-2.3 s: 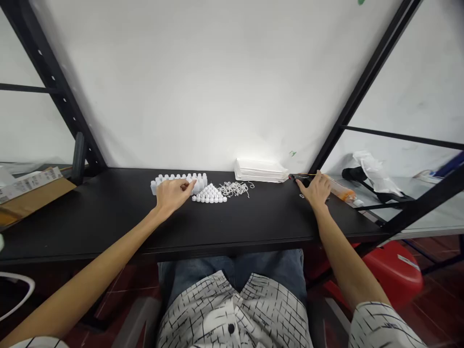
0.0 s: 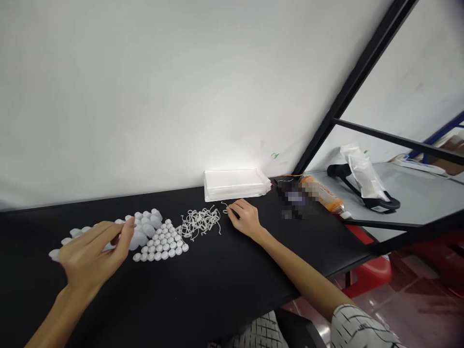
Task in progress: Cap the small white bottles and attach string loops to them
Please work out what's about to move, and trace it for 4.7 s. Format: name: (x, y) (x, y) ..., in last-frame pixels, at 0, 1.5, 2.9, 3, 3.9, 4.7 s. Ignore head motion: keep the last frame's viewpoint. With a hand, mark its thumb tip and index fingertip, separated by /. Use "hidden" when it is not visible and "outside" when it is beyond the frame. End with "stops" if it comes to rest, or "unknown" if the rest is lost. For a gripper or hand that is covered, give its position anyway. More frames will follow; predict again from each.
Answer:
small translucent white bottle: hidden hidden (129, 239) (144, 247) (169, 249) (157, 242)
short white string loop: (225, 208) (225, 208) (226, 211) (227, 208) (179, 241) (166, 238)
right hand: (230, 206)/(229, 211) (241, 202)/(239, 204) (228, 210)/(228, 210) (226, 209)/(228, 209) (176, 247)/(177, 242) (163, 246)/(165, 236)

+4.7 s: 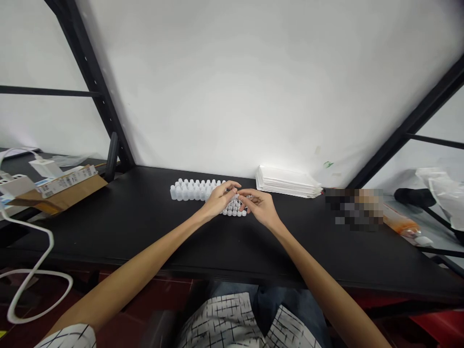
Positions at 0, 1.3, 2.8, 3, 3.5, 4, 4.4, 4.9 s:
small translucent white bottle: (231, 196) (236, 196) (242, 191) stops
right hand: (239, 197)/(236, 195) (245, 194)/(240, 192) (247, 194)/(243, 190) (247, 194)/(244, 192) (247, 194)/(246, 192) (250, 194)/(247, 191) (248, 193)/(247, 191) (247, 194)/(243, 192)

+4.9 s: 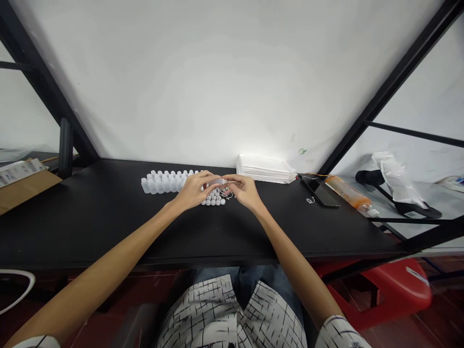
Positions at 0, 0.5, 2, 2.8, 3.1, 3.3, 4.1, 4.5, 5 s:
small translucent white bottle: (218, 182) (217, 184) (204, 172) (207, 182) (208, 183) (208, 185) (211, 188) stops
short white string loop: hidden hidden (213, 167) (218, 181) (212, 170) (207, 172) (215, 177) stops
small white bottle cap: (223, 201) (223, 201) (224, 202) (229, 178) (225, 181) (219, 183) (220, 188) stops
left hand: (221, 184)/(223, 179) (221, 186)/(224, 181) (208, 172)/(209, 171) (223, 186)/(210, 188) (217, 176)/(207, 190) (214, 174)/(207, 192) (218, 178)/(210, 196) stops
right hand: (224, 182)/(221, 180) (221, 185)/(220, 182) (225, 199)/(224, 202) (231, 176)/(232, 179) (229, 179)/(229, 181) (223, 181)/(224, 183) (218, 184)/(222, 194) (219, 183)/(219, 183) (221, 180)/(223, 192)

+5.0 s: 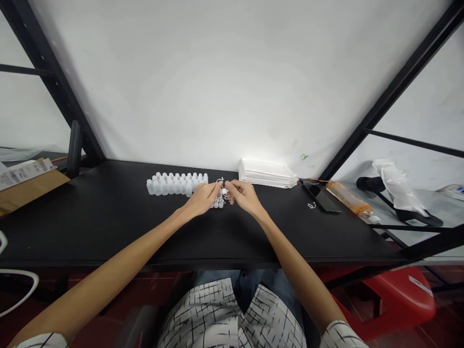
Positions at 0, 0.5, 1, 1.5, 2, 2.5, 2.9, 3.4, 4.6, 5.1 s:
short white string loop: (220, 179) (219, 180) (216, 178) (217, 180) (218, 180) (225, 185) stops
left hand: (222, 183)/(215, 198) (221, 183)/(211, 199) (222, 181)/(213, 198) (222, 183)/(212, 201) (223, 183)/(214, 203) (227, 188)/(218, 206) (228, 190)/(218, 206) (229, 194)/(223, 200) (223, 189)/(222, 188) (223, 188)/(223, 186)
right hand: (225, 183)/(226, 195) (221, 192)/(222, 193) (220, 194)/(220, 191) (219, 191)/(225, 200) (218, 194)/(225, 201) (229, 185)/(228, 184) (228, 188)/(229, 188) (232, 186)/(234, 186) (233, 185)/(230, 183) (232, 184)/(230, 182)

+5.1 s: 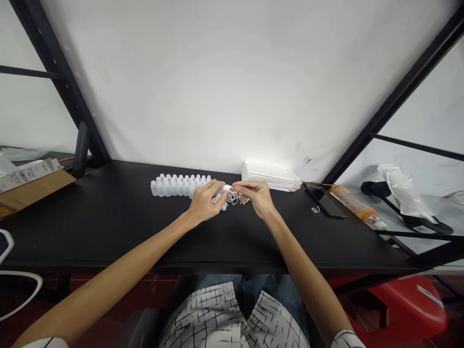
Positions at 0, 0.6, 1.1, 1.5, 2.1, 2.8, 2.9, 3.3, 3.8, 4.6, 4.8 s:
small translucent white bottle: (221, 190) (221, 190) (221, 190) (220, 190) (225, 186) (266, 187) stops
small white bottle cap: (227, 188) (227, 187) (227, 187) (226, 187) (231, 183) (269, 182) stops
small translucent white bottle: hidden hidden hidden hidden hidden (192, 193) (192, 193) (192, 193) (193, 190) (194, 176) (196, 176)
left hand: (227, 191)/(226, 189) (228, 190)/(226, 189) (227, 190)/(226, 189) (226, 190)/(225, 190) (231, 190)/(230, 184) (200, 172)/(197, 175) (201, 174)/(198, 177) (200, 181)/(196, 182) (198, 187)/(193, 187) (203, 168)/(204, 168) (205, 170)/(206, 169)
right hand: (236, 187)/(234, 185) (238, 185)/(235, 183) (237, 184)/(234, 183) (234, 185)/(231, 184) (237, 182)/(234, 182) (273, 180)/(270, 182) (272, 181)/(269, 182) (270, 180)/(267, 181) (272, 176)/(271, 175) (254, 196)/(248, 197) (254, 196)/(249, 196)

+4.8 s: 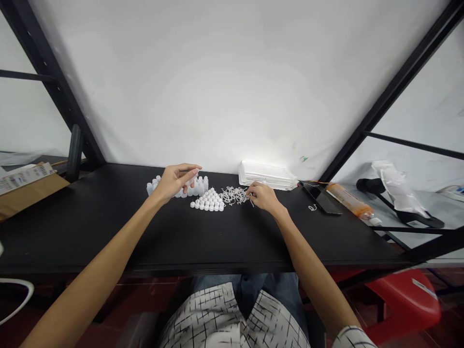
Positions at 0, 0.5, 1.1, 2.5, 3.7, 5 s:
small translucent white bottle: (191, 178) (215, 197) (218, 195) (223, 194) stops
short white string loop: (251, 200) (238, 193) (229, 193) stops
left hand: (201, 172)/(202, 170) (225, 194)/(226, 197) (226, 193)/(227, 196) (226, 194)/(227, 190) stops
right hand: (251, 195)/(246, 196) (236, 189)/(234, 189) (227, 191)/(226, 192) (233, 188)/(229, 183) (227, 195)/(226, 192) (228, 193)/(226, 191)

